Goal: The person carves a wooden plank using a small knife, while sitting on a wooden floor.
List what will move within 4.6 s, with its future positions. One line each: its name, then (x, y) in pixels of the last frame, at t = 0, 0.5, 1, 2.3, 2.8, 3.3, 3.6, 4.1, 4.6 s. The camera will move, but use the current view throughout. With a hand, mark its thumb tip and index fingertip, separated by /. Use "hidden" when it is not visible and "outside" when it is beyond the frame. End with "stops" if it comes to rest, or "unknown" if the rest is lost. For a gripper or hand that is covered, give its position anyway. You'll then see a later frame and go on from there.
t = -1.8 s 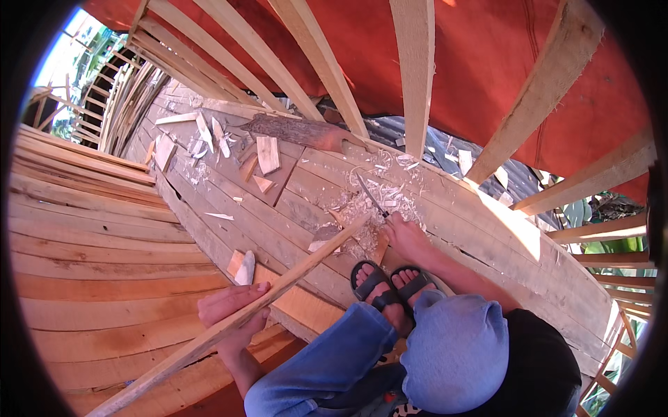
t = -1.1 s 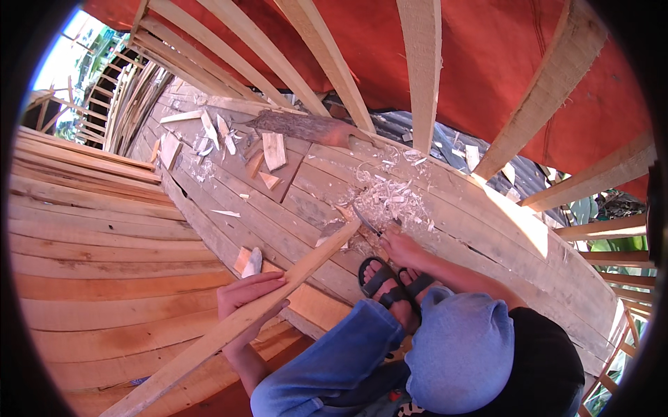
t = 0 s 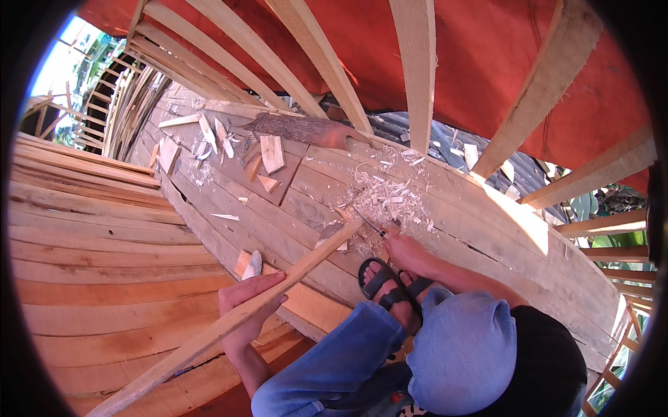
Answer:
small carving knife: (375, 227) (374, 212) (378, 230) (370, 211) (379, 226) (368, 211) (373, 217) (370, 214) (381, 225)
right hand: (385, 238)/(391, 234) (385, 235)/(390, 229) (388, 244)/(393, 239) (383, 232)/(389, 226) (391, 239)/(397, 233) (386, 231)/(389, 223) (392, 235)/(394, 229) (393, 235)/(393, 227) (400, 233)/(399, 225)

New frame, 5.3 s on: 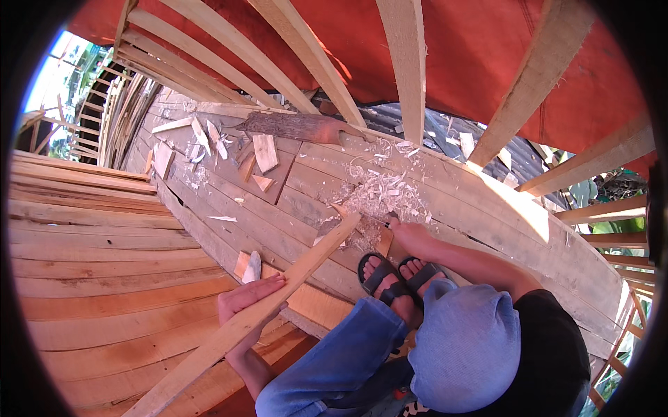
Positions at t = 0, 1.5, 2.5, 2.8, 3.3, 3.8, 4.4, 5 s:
long tapered wooden plank: (248, 318) (272, 329) (273, 327) (274, 323) (274, 322) (249, 307) (231, 307) (235, 313)
small carving knife: (380, 221) (372, 221) (370, 221) (371, 216) (377, 221) (371, 217) (370, 221) (366, 221)
left hand: (284, 307)/(280, 285) (289, 320)/(290, 300) (290, 324)/(290, 298) (293, 322)/(290, 299) (289, 317)/(288, 295) (277, 302)/(270, 282) (270, 290)/(258, 274) (276, 292)/(268, 280)
right hand: (399, 233)/(398, 225) (393, 239)/(393, 230) (391, 238)/(390, 229) (388, 232)/(390, 224) (393, 235)/(396, 229) (382, 231)/(389, 227) (381, 234)/(387, 226) (377, 235)/(382, 228)

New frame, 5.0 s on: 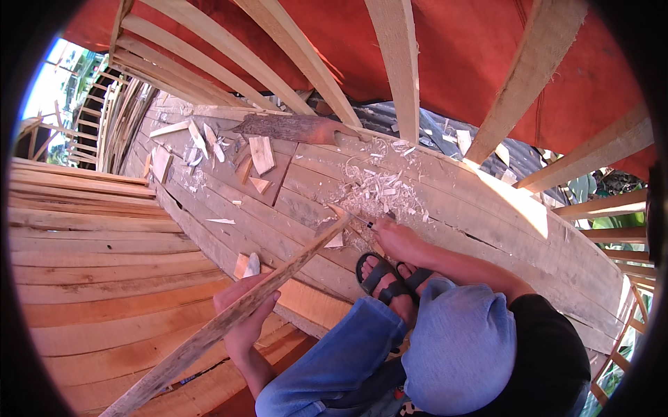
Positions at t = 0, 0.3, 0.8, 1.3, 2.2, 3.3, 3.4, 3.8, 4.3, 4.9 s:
long tapered wooden plank: (234, 314) (230, 313) (218, 314) (216, 314) (215, 312) (212, 316) (213, 316) (210, 316) stops
left hand: (274, 293)/(266, 281) (276, 297)/(265, 282) (269, 288)/(254, 277) (268, 286)/(252, 277) (267, 284)/(250, 271) (267, 284)/(245, 265) (269, 286)/(248, 268) (268, 284)/(248, 264) (269, 283)/(247, 265) (266, 278)/(249, 269)

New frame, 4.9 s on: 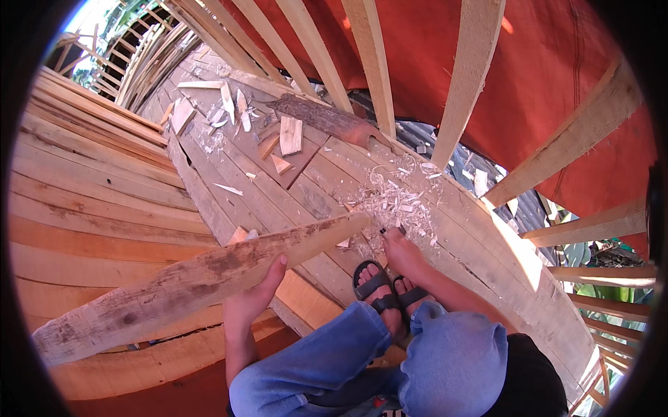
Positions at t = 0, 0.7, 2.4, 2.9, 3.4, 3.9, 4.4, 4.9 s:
long tapered wooden plank: (204, 279) (192, 284) (178, 278) (175, 273) (175, 275) (176, 271) (176, 277) (171, 279)
small carving knife: (379, 226) (378, 224) (384, 223) (380, 214) (380, 217) (382, 219) (382, 210) (381, 211)
left hand: (281, 257)/(262, 242) (284, 252)/(276, 244) (290, 249)/(283, 241) (289, 250)/(284, 242) (292, 249)/(285, 239) (289, 251)/(283, 242) (290, 249)/(283, 240) (285, 253)/(281, 246)
right hand: (389, 243)/(393, 239) (387, 238)/(396, 233) (393, 235)/(404, 231) (392, 235)/(402, 230) (395, 229)/(403, 223) (388, 234)/(399, 229) (395, 231)/(403, 224) (390, 237)/(400, 230)

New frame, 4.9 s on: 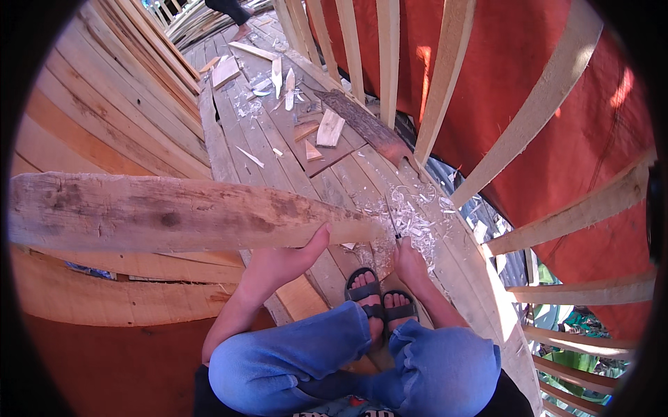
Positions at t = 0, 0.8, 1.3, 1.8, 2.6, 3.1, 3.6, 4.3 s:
long tapered wooden plank: (193, 215) (200, 215) (160, 209) (158, 214) (193, 218) (194, 218) stops
left hand: (326, 228)/(320, 221) (335, 230)/(329, 221) (337, 233)/(332, 222) (336, 236)/(332, 220) (330, 233)/(323, 224) (330, 237)/(323, 224) (332, 238)/(326, 224) (338, 238)/(331, 223)

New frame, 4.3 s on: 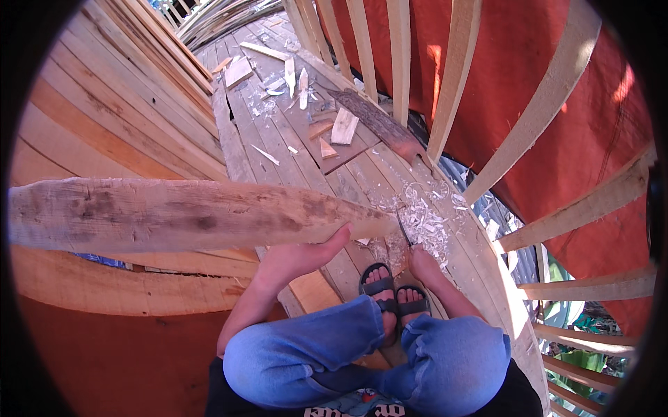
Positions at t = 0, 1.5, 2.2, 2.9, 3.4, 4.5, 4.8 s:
long tapered wooden plank: (211, 216) (340, 104) (278, 96) (263, 122) (269, 127) (245, 93) (241, 93)
left hand: (348, 233)/(341, 218) (356, 19)/(334, 42) (268, 31)/(268, 51) (236, 52)/(246, 66) (239, 47)/(250, 61) (242, 52)/(250, 68) (244, 55)/(248, 72)

